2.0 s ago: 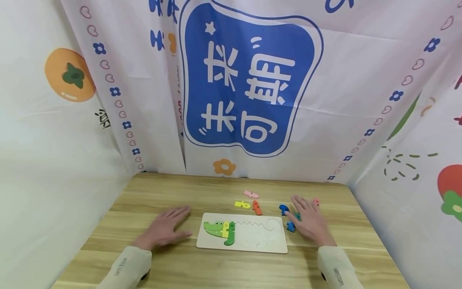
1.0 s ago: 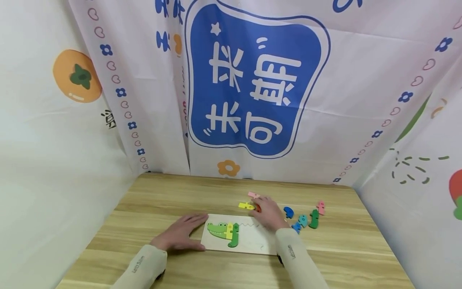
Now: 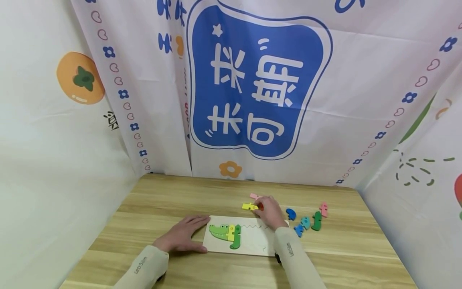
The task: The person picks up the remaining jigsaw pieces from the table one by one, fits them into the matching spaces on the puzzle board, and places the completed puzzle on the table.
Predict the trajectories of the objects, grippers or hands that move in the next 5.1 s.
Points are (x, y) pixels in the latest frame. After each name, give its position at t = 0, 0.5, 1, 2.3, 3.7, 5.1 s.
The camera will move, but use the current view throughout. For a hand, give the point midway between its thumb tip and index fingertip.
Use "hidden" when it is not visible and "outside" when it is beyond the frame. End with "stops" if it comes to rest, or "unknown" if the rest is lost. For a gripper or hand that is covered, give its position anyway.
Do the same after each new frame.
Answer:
yellow puzzle piece: (250, 206) (255, 202) (259, 198) (264, 202) (256, 214) (243, 233)
right hand: (247, 207) (252, 201) (257, 197) (257, 199) (249, 209) (236, 229)

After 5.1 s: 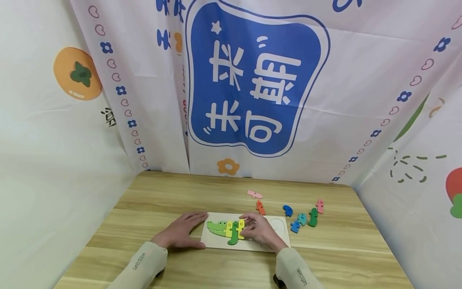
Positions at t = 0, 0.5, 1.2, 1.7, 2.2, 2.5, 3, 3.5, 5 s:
right hand: (234, 226) (234, 227) (233, 228) (233, 227) (242, 225) (252, 231) (254, 232) (254, 227) (253, 207)

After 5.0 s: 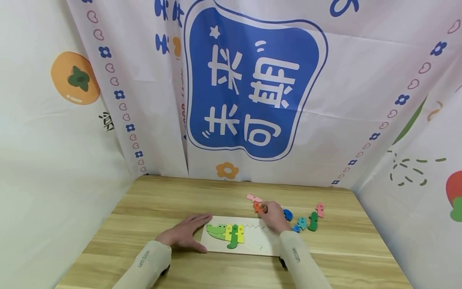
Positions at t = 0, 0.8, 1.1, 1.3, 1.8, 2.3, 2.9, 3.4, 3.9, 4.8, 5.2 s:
orange puzzle piece: (258, 209) (260, 198) (259, 199) (257, 201) (255, 204) (255, 204) (251, 215) (246, 229) (246, 233) stops
right hand: (252, 211) (254, 197) (251, 197) (249, 199) (249, 200) (249, 201) (246, 211) (241, 225) (240, 230) stops

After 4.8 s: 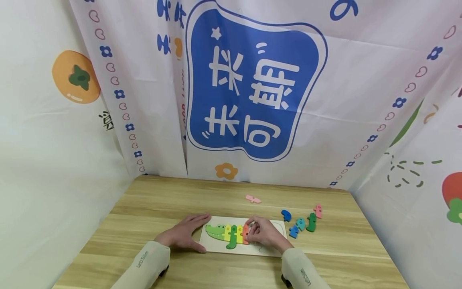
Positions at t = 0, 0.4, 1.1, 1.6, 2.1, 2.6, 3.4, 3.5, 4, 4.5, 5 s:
right hand: (239, 232) (238, 233) (238, 233) (246, 232) (259, 234) (260, 234) (268, 224) (274, 220) (291, 215) (292, 222) (294, 220)

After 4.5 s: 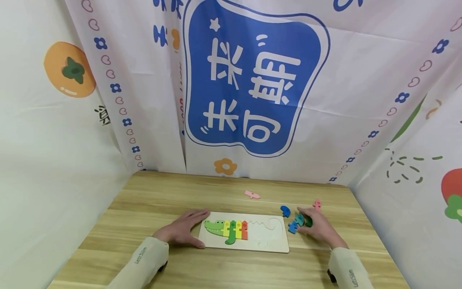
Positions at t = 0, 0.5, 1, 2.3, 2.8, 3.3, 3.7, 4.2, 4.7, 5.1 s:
light pink puzzle piece: (253, 195) (253, 195) (253, 195) (253, 195) (251, 196) (253, 196) (254, 196) (258, 193) (262, 197) (265, 194)
right hand: (291, 218) (293, 216) (293, 215) (255, 196) (247, 199) (249, 197) (252, 193) (257, 189) (256, 194) (259, 190)

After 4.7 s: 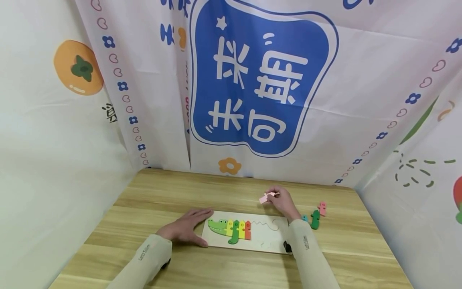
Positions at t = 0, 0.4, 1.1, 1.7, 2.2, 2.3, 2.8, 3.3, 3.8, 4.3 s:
light pink puzzle piece: (266, 197) (269, 194) (270, 194) (267, 196) (264, 204) (262, 208) (256, 220) (255, 228) stops
right hand: (260, 194) (263, 190) (262, 191) (261, 192) (256, 200) (254, 204) (247, 218) (246, 226) stops

